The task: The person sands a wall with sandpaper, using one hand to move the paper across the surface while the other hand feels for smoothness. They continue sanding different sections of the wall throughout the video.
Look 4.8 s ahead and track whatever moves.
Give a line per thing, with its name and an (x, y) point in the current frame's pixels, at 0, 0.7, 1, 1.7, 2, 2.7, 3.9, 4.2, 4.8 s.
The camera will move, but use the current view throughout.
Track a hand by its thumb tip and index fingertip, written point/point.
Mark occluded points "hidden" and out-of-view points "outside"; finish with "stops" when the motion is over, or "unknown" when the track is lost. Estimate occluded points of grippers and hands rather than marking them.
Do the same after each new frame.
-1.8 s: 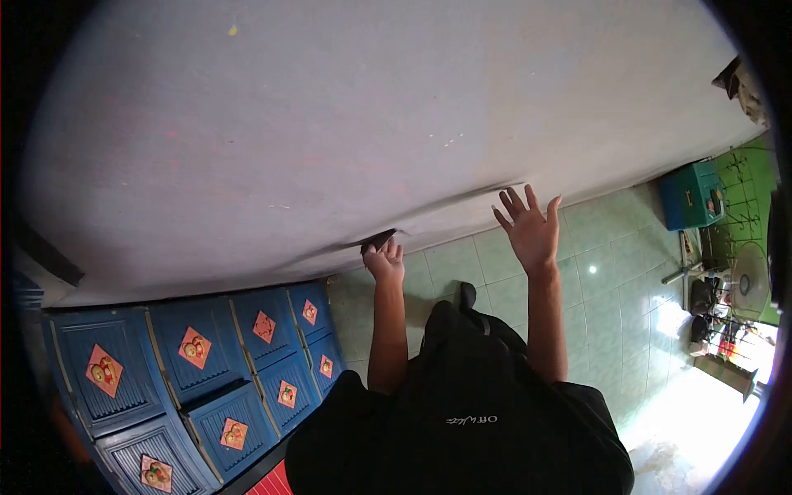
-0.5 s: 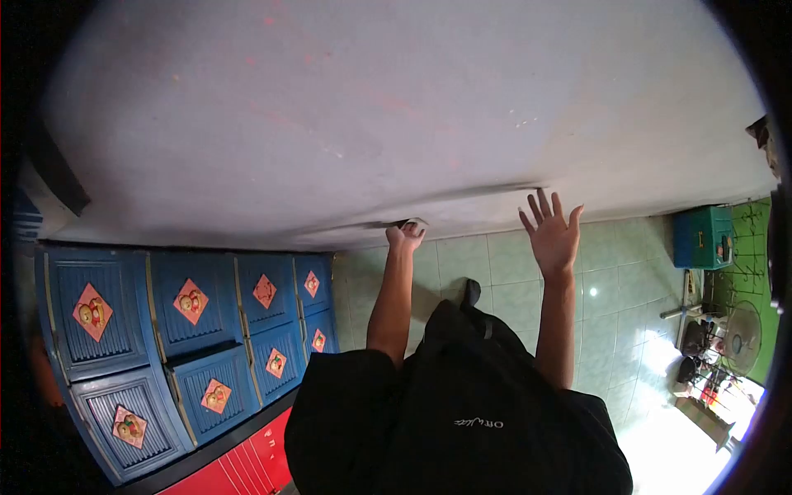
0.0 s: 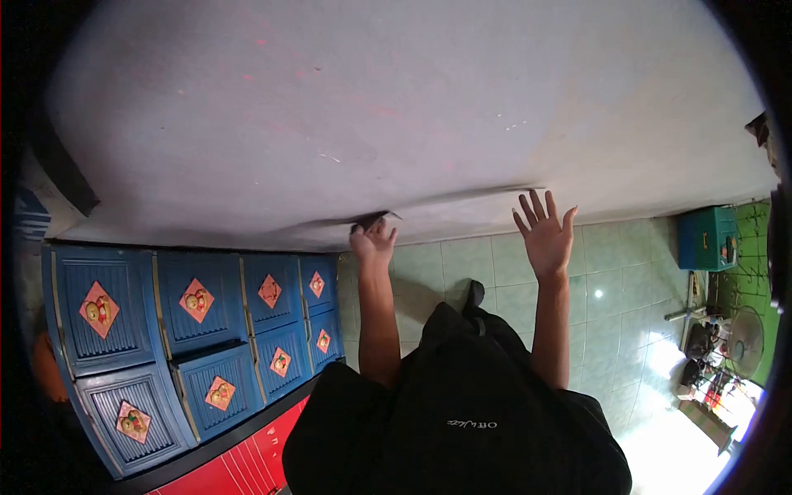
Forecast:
brown sandpaper sheet: (376, 220) (355, 221) (354, 224) (367, 238) (375, 236) stops
left hand: (358, 222)/(370, 209) (331, 221)/(340, 214) (324, 220)/(336, 209) (355, 230)/(364, 225) (358, 233)/(370, 228) (365, 230)/(376, 225) stops

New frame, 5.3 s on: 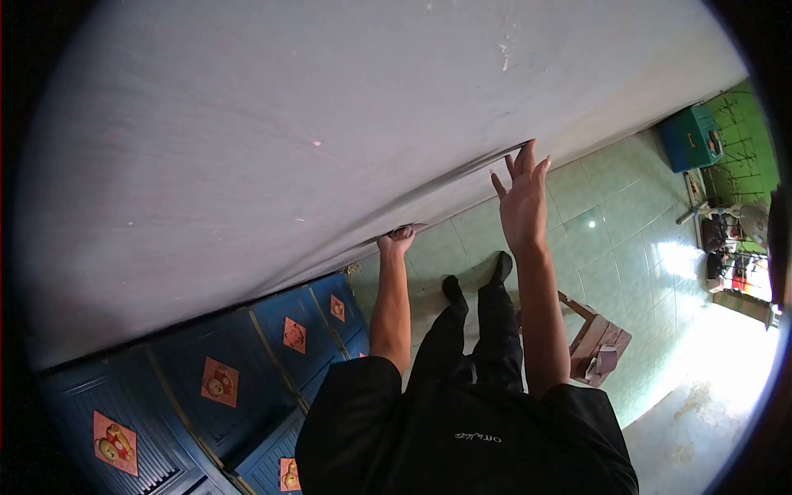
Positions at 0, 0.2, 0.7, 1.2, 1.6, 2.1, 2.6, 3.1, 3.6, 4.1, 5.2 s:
brown sandpaper sheet: (402, 231) (396, 232) (390, 237) (381, 240) (390, 233) (423, 214) (447, 204) (476, 188) (500, 179) (492, 184) (495, 184)
left hand: (384, 223)/(394, 215) (378, 228)/(387, 218) (371, 228)/(381, 220) (362, 240)/(370, 229) (369, 238)/(380, 224) (398, 217)/(413, 203) (426, 200)/(439, 190) (455, 191)/(465, 180) (482, 175)/(491, 167) (473, 183)/(485, 175) (477, 176)/(485, 167)

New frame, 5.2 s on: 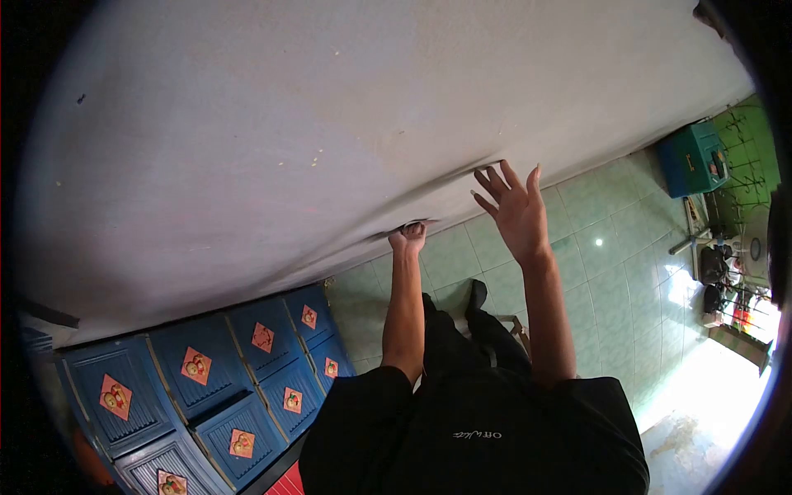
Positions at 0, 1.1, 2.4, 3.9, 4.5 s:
brown sandpaper sheet: (415, 226) (446, 213) (388, 229) (304, 277) (290, 282)
left hand: (396, 219)/(406, 210) (427, 210)/(437, 199) (374, 234)/(385, 220) (291, 273)/(298, 263) (282, 278)/(287, 271)

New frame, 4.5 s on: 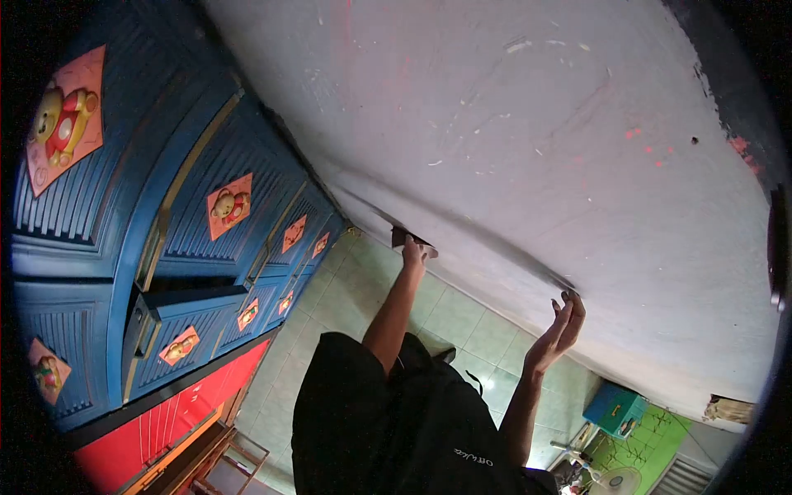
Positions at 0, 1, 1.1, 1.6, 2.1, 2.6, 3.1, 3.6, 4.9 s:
brown sandpaper sheet: (411, 241) (385, 222) (394, 219) (419, 189) (516, 163) (553, 177) (549, 171) (517, 150) (394, 58)
left hand: (409, 231)/(418, 231) (380, 213)/(390, 210) (390, 209)/(408, 211) (449, 211)/(440, 175) (529, 194)/(529, 148) (552, 212)/(576, 176) (558, 200)/(588, 167) (529, 187)/(559, 153) (426, 111)/(409, 88)
right hand: (570, 305)/(571, 289) (561, 292)/(561, 284) (560, 288)/(563, 280) (564, 294)/(564, 281) (568, 304)/(565, 285) (577, 307)/(570, 288) (575, 298)/(569, 282) (575, 296)/(566, 284) (567, 281)/(574, 283)

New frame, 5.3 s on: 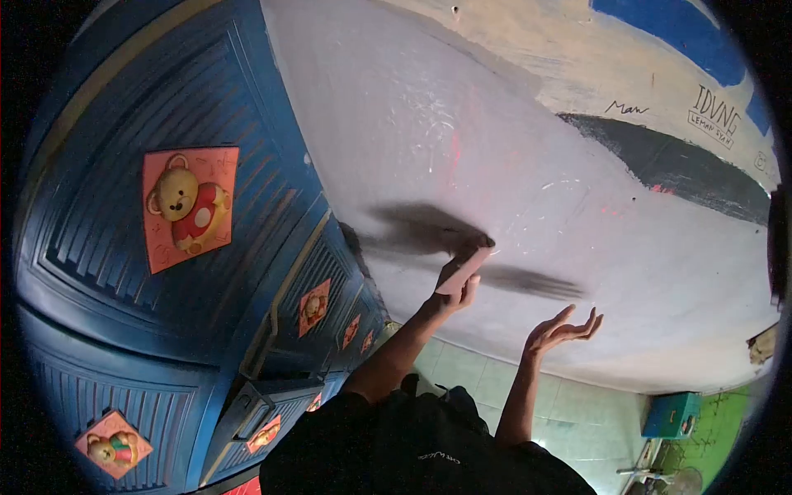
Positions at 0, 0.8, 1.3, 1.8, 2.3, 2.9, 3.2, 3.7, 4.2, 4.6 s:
brown sandpaper sheet: (465, 261) (462, 239) (416, 229) (378, 228) (387, 236) (380, 241) (384, 251) (384, 248) (389, 249) (451, 262)
left hand: (477, 263)/(485, 243) (465, 251)/(464, 233) (427, 241)/(422, 235) (396, 233)/(388, 229) (397, 245)/(391, 231) (395, 247)/(387, 231) (396, 252)/(389, 236) (395, 251)/(389, 235) (402, 253)/(397, 237) (462, 271)/(466, 251)
right hand: (572, 303)/(597, 306) (540, 282)/(587, 287) (543, 282)/(565, 275) (545, 283)/(540, 281) (547, 284)/(544, 285) (545, 282)/(543, 281) (547, 283)/(551, 280) (549, 284)/(548, 283) (547, 283)/(572, 282) (543, 292)/(586, 289)

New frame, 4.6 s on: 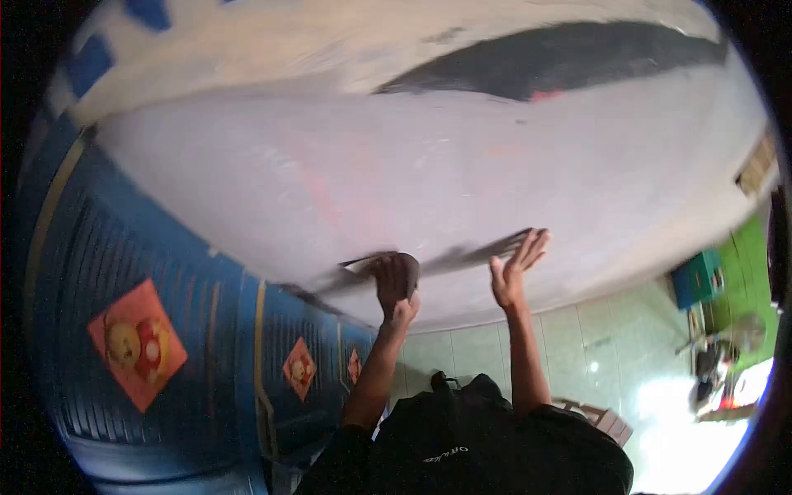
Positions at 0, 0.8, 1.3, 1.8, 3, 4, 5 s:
brown sandpaper sheet: (391, 270) (587, 217) (634, 209) (636, 203) (692, 224) (708, 160) (711, 166)
left hand: (406, 273)/(399, 254) (588, 235)/(595, 204) (636, 221)/(638, 195) (641, 212)/(637, 186) (606, 263)/(604, 253) (596, 239)/(597, 235) (600, 239)/(602, 234)
right hand: (490, 254)/(534, 228) (608, 249)/(623, 229) (648, 258)/(652, 236) (638, 245)/(650, 224) (681, 237)/(686, 225) (695, 170)/(705, 151) (700, 173)/(710, 155)

